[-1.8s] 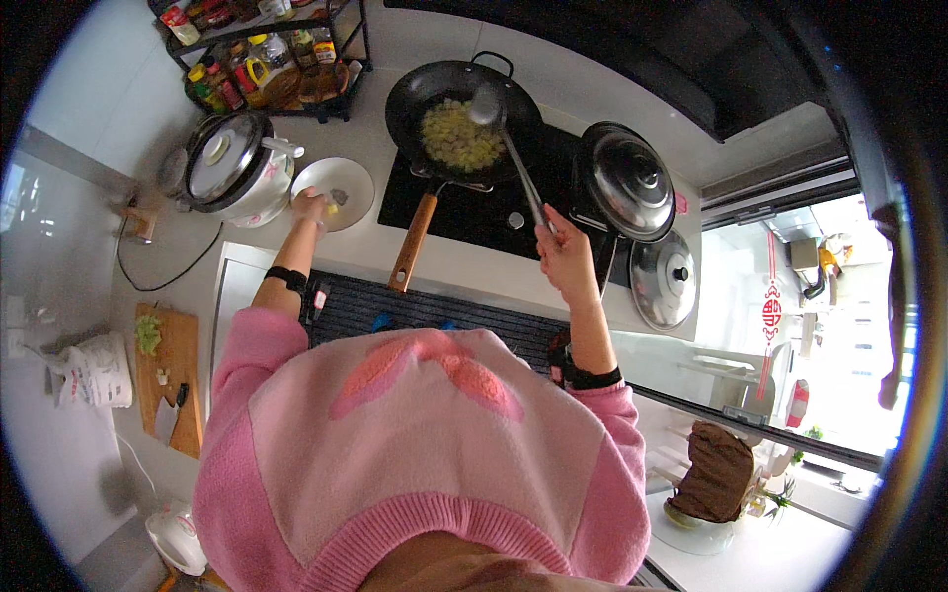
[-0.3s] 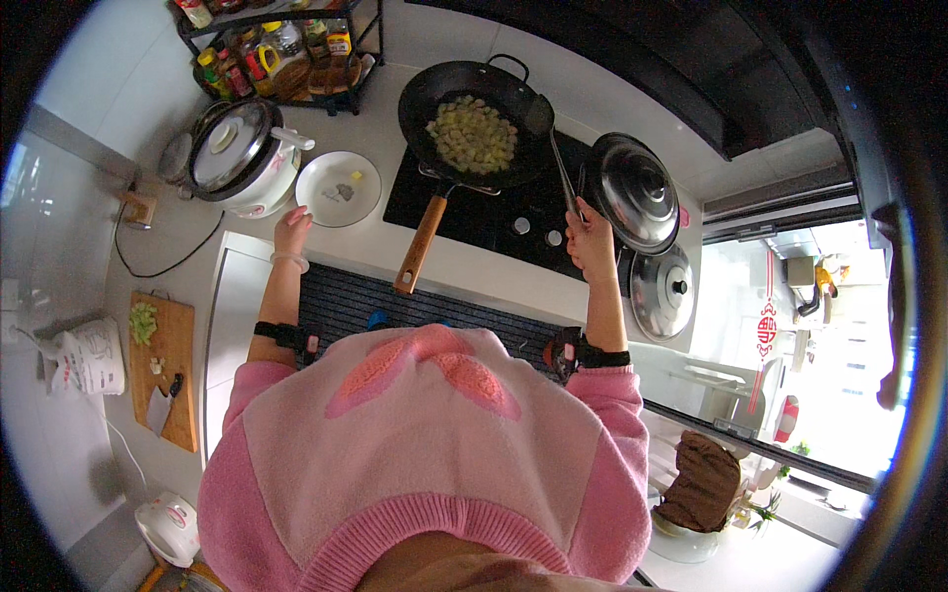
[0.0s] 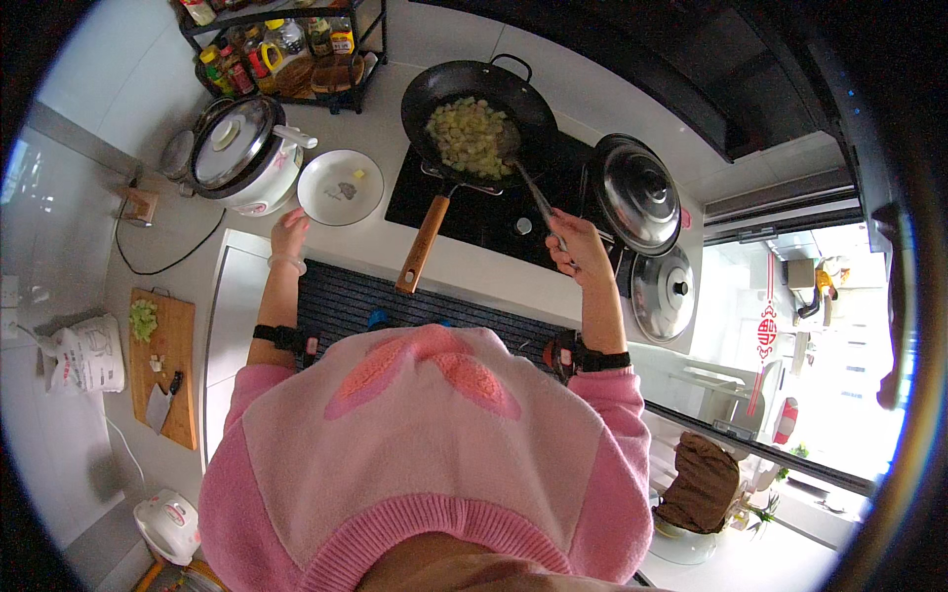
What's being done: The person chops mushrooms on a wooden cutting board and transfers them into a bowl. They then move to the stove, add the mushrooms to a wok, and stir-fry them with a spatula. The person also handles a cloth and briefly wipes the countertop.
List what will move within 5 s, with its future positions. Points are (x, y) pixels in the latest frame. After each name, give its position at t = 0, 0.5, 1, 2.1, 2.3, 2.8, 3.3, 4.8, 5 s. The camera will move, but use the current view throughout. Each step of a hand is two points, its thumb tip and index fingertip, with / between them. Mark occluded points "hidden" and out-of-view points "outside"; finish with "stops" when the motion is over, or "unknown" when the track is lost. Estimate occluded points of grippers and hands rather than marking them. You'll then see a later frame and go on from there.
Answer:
long metal spatula: (530, 184) (500, 167) (549, 159) (523, 153) (523, 156) (488, 173) (487, 198) hidden hidden
small yellow food chunk: (358, 173) (358, 173) (358, 173) (358, 173) (358, 173) hidden hidden (170, 419) (171, 412)
left hand: (304, 216)/(303, 208) (305, 219)/(304, 211) (302, 222)/(301, 214) (337, 192)/(333, 178) (356, 186)/(354, 167) (369, 180)/(367, 178) (371, 197)/(373, 189) (179, 415)/(172, 415) (183, 405)/(176, 406)
right hand: (554, 218)/(550, 209) (532, 206)/(524, 192) (562, 211)/(571, 194) (541, 209)/(547, 181) (536, 206)/(540, 179) (506, 218)/(518, 193) (515, 196)/(530, 177) (190, 381)/(174, 377) (186, 378)/(174, 374)

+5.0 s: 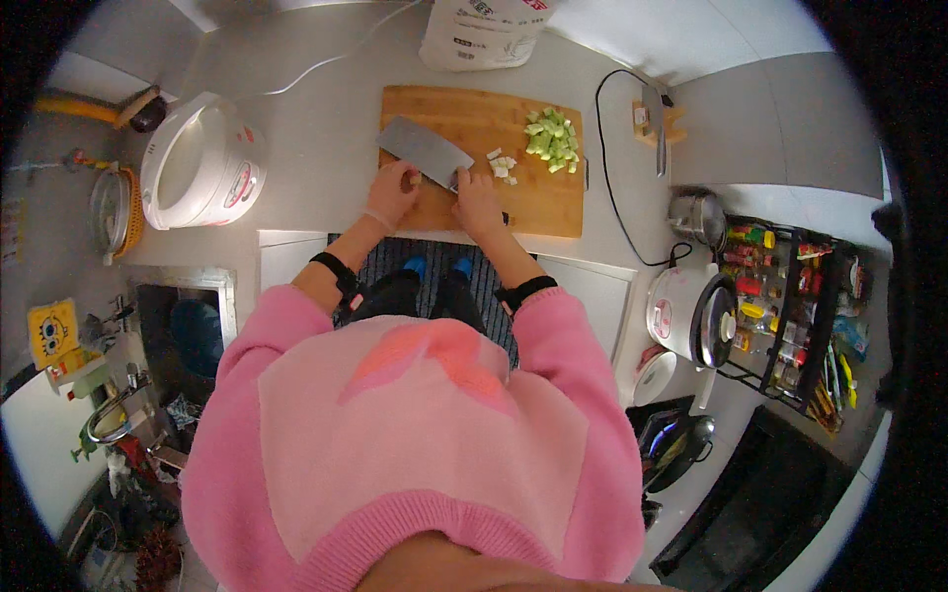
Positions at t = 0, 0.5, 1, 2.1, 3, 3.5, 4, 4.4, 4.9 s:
cleaver with black handle: (432, 157) (439, 174) (434, 180) (480, 145) (436, 133) stops
small yellow food chunk: (415, 179) (422, 176) (420, 180) hidden hidden hidden hidden hidden (676, 442)
left hand: (416, 187)/(412, 173) (419, 190)/(414, 175) (419, 189)/(416, 176) (426, 181)/(430, 161) (420, 172)/(414, 160) (399, 155)/(398, 138) (391, 125)/(381, 117) (532, 186)/(529, 175) (676, 440)/(678, 434)
right hand: (460, 195)/(461, 173) (472, 216)/(478, 209) (463, 223)/(473, 224) (495, 195)/(501, 181) (462, 192)/(467, 173) (585, 377)/(598, 364) (595, 457)/(605, 449) (602, 468)/(613, 462) (574, 509)/(587, 506)

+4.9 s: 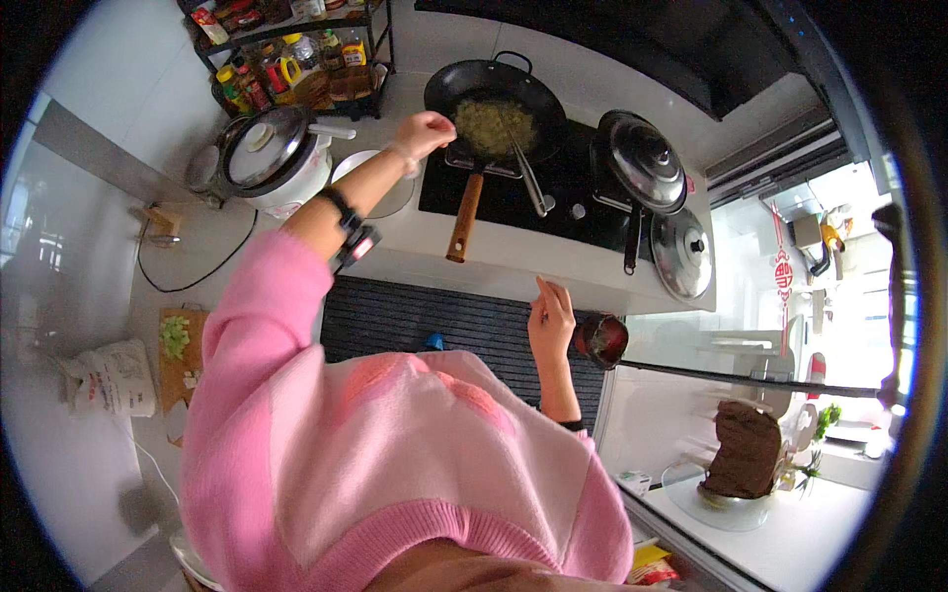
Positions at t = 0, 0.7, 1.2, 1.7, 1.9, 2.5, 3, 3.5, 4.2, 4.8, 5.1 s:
blue and white patterned cloth: outside outside outside outside outside outside outside outside (268, 573) (228, 562) (263, 557)
left hand: (450, 136)/(447, 131) (358, 201)/(340, 168) (234, 475)/(225, 487) outside outside outside outside outside (260, 552)/(259, 562) (240, 542)/(227, 541) (280, 543)/(267, 539)
right hand: (539, 298)/(537, 279) (539, 268)/(531, 250) (352, 283)/(335, 273) (230, 410)/(214, 411) (219, 455)/(206, 460) (211, 456)/(200, 459) (221, 451)/(209, 459) (230, 436)/(218, 445) (201, 390)/(195, 398) (195, 435)/(190, 442) (200, 448)/(194, 456)

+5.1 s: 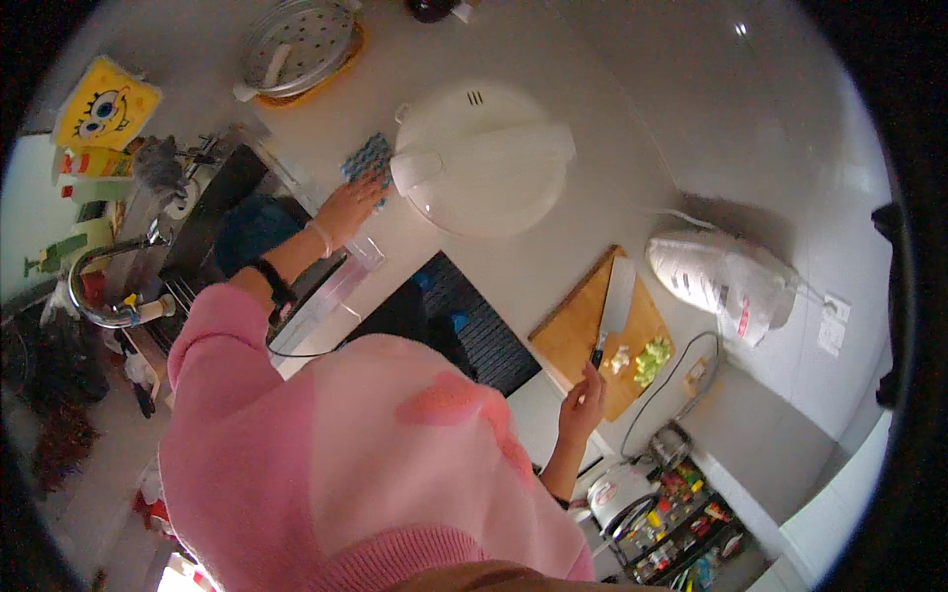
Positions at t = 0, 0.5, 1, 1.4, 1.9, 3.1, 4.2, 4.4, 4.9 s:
long metal spatula: hidden hidden hidden hidden hidden hidden (525, 574) (525, 575) outside
blue and white patterned cloth: (369, 161) (509, 250) (591, 209) (557, 260) (373, 243) hidden hidden hidden hidden
left hand: (373, 209)/(389, 189) (498, 277)/(510, 250) (582, 227)/(594, 202) (528, 242)/(545, 246) (338, 227)/(359, 218) (386, 183)/(379, 136) (542, 531)/(548, 528) (561, 523)/(565, 519) (573, 521)/(573, 517)
right hand: (585, 383)/(589, 365) (578, 401)/(585, 385) (578, 474)/(591, 463) (581, 472)/(592, 462) (585, 451)/(591, 442) (506, 539)/(521, 536) (511, 567)/(516, 575) (502, 572)/(510, 576) outside

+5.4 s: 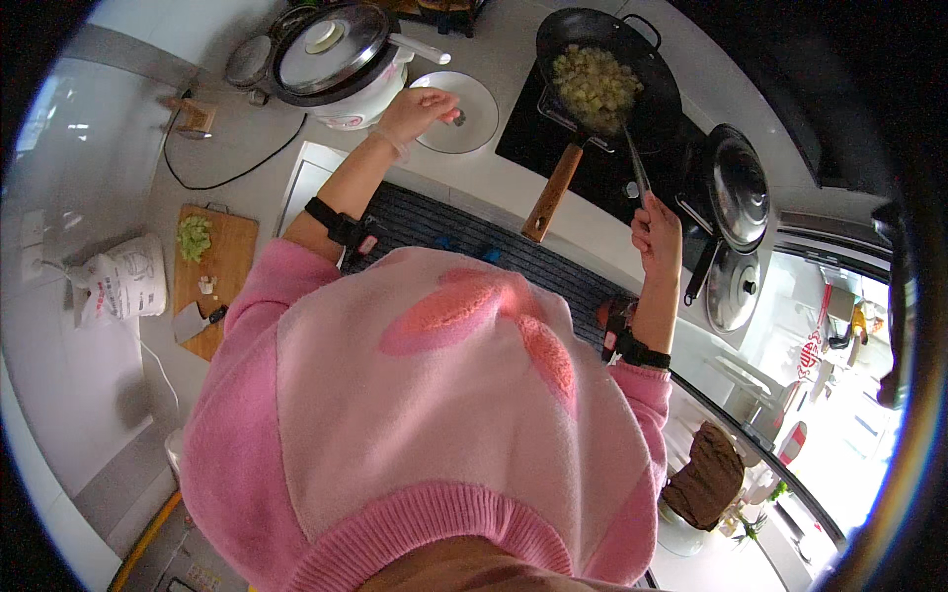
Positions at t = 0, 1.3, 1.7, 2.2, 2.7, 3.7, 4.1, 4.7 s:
long metal spatula: (635, 160) (632, 154) (677, 154) (653, 156) (634, 155) (655, 134) (631, 145) (617, 153)
left hand: (453, 101)/(456, 100) (462, 88)/(463, 86) (469, 82)/(471, 80) (503, 89)/(504, 86) (483, 115)/(481, 115) (421, 132)/(422, 128) (417, 133)/(419, 128) (431, 130)/(432, 127)
right hand: (649, 194)/(645, 204) (641, 213)/(653, 194) (674, 210)/(688, 197) (659, 201)/(664, 189) (654, 233)/(663, 207) (654, 192)/(671, 166) (636, 197)/(648, 171) (636, 236)/(646, 201)

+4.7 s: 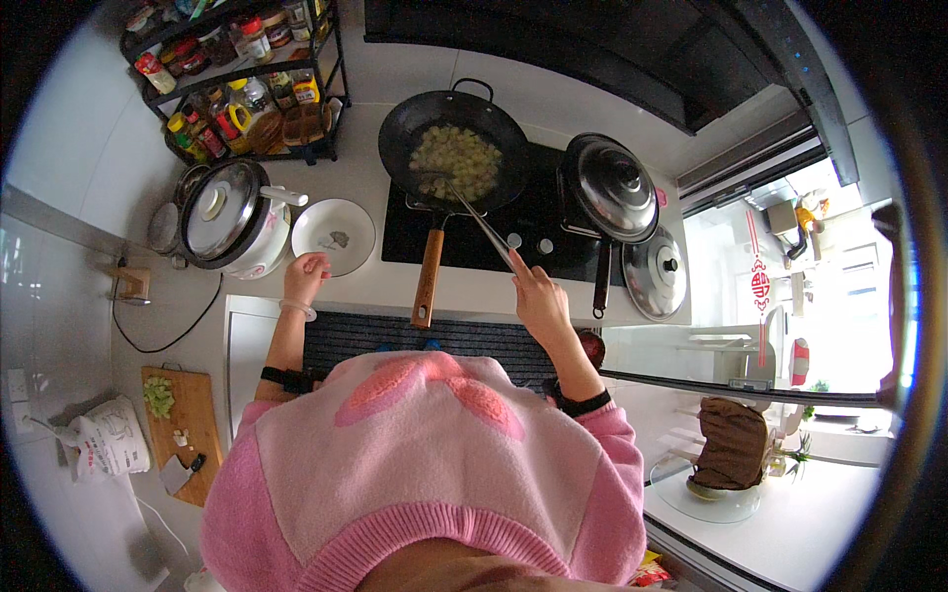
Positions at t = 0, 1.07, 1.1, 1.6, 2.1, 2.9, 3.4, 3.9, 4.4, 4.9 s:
long metal spatula: (477, 219) (494, 211) stops
white shallow bowl: (333, 237) (333, 237) (333, 237) (337, 238) (297, 318) (314, 298) (338, 245) (332, 241) stops
pink cloth: hidden hidden hidden hidden (323, 244) (349, 243) (416, 232) (574, 276) (537, 271) (529, 201)
left hand: (323, 259)/(324, 256) (305, 284)/(306, 283) (305, 285)/(306, 286) (323, 261)/(326, 265) (271, 352)/(277, 353) (282, 334)/(286, 332) (306, 280)/(307, 283) (302, 272)/(301, 277) (290, 284)/(292, 291) (301, 303)/(287, 298)
right hand: (520, 284)/(516, 249) (496, 252)/(514, 220) (497, 251)/(517, 220) (481, 356)/(475, 354) (346, 290)/(337, 267) (346, 261)/(341, 246) (415, 252)/(409, 235) (567, 282)/(578, 265) (545, 273)/(547, 264) (511, 210)/(524, 197)

